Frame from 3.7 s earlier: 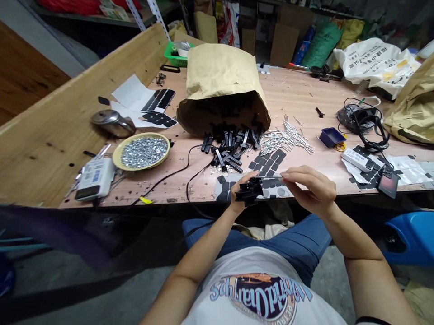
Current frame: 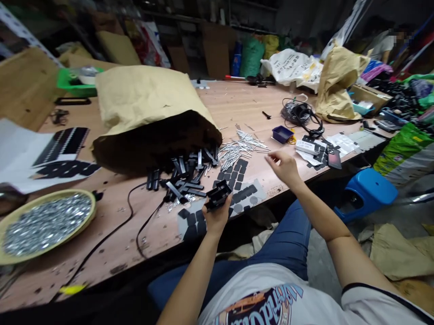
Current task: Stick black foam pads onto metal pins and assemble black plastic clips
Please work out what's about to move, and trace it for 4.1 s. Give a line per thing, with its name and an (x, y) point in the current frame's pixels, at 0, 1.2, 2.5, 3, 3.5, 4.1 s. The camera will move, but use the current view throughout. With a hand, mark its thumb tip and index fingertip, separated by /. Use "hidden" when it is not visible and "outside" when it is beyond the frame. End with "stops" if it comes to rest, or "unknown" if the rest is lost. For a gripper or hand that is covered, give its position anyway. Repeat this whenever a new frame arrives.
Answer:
bunch of black plastic clips: (218, 194) hidden (193, 198) (193, 196) (215, 201) (224, 203)
thin metal pin: hidden hidden hidden (242, 179) (243, 162) (230, 210)
right hand: (263, 159)/(263, 159) (255, 162)/(255, 147) (236, 162)/(234, 164) (244, 178)/(244, 182) (243, 164)/(244, 161) (233, 220)/(229, 226)

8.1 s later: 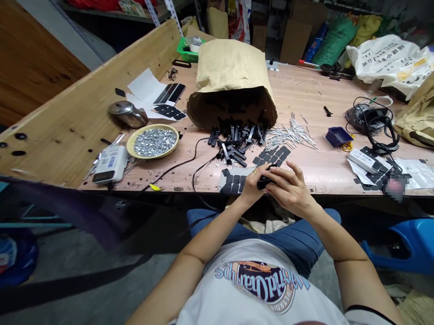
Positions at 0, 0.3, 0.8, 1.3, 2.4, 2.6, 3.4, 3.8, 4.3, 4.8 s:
bunch of black plastic clips: (265, 179) (265, 178) (264, 147) (284, 140) stops
black clip with metal pin: hidden hidden hidden hidden (295, 164) (286, 163) (252, 172) (253, 176) (256, 183) (258, 182)
left hand: (268, 180)/(272, 168) (269, 181)/(271, 170) (278, 153)/(273, 151) (285, 138)/(282, 136) (232, 142)/(235, 142) (235, 161)/(237, 160) (247, 166)/(244, 165) (250, 174)/(245, 172) (252, 177)/(249, 166) (253, 172)/(252, 165)
right hand: (267, 188)/(262, 190) (266, 187)/(259, 188) (285, 150)/(286, 144) (287, 148)/(287, 142) (293, 168)/(290, 161) (283, 170)/(280, 165) (253, 175)/(249, 172) (254, 180)/(251, 181) (255, 184)/(255, 188) (256, 183)/(256, 187)

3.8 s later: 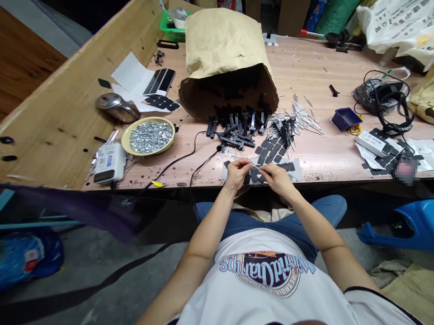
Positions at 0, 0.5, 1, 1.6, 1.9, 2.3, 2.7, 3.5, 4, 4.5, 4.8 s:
black clip with metal pin: (258, 167) (261, 174) (263, 173) (265, 167) (267, 168) (267, 168) (269, 169) (272, 168) (271, 167) (270, 169) (271, 171)
left hand: (254, 165)/(249, 163) (256, 168)/(252, 156) (257, 164)/(256, 155) (259, 160)/(256, 152) (263, 161)/(258, 154) (265, 162)/(259, 160) (268, 163)/(261, 156) (269, 161)/(268, 165) (266, 157)/(265, 161) (267, 164)/(267, 165) (267, 164)/(268, 164)
right hand: (258, 171)/(255, 172) (260, 176)/(260, 180) (262, 174)/(261, 178) (266, 172)/(262, 173) (271, 172)/(267, 173) (273, 172)/(268, 170) (268, 171)/(268, 175) (273, 171)/(270, 173) (272, 170)/(269, 173) (270, 172)/(269, 176) (268, 173)/(270, 177)

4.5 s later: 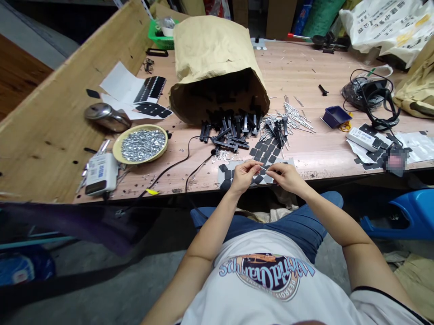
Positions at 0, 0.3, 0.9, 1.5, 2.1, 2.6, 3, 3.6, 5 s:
black clip with metal pin: (265, 169) (266, 171) (267, 171) (294, 165) (282, 171) (272, 176) (255, 199) hidden hidden
black clip with metal pin: hidden hidden hidden hidden hidden hidden hidden (279, 137) (257, 167)
left hand: (261, 165)/(262, 166) (261, 165)/(263, 164) (263, 167)/(263, 166) (250, 161)/(249, 163) (248, 161)/(248, 166) (250, 163)/(251, 166) (239, 160)/(241, 162) (224, 157)/(225, 157) (251, 160)/(246, 161)
right hand: (265, 172)/(265, 176) (263, 173)/(266, 177) (265, 174)/(268, 178) (292, 168)/(289, 169) unknown

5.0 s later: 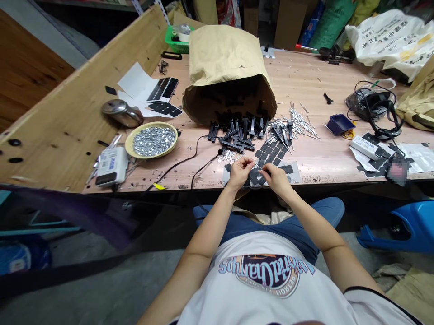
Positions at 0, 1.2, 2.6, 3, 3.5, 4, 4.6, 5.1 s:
black clip with metal pin: (261, 169) (265, 175) (271, 183) (271, 183) (287, 178) (261, 194) hidden hidden
left hand: (256, 161)/(251, 162) (258, 171)/(254, 159) (264, 176)/(263, 165) (252, 164)/(250, 159) (248, 162)/(246, 159) (246, 162)/(246, 160) (222, 157)/(222, 157) (235, 158)/(239, 159)
right hand: (259, 171)/(258, 173) (262, 176)/(266, 181) (276, 190)/(268, 183) (278, 186)/(274, 181) (280, 183)/(276, 178) (266, 200)/(260, 194) (286, 146)/(286, 151) (282, 141)/(272, 141)

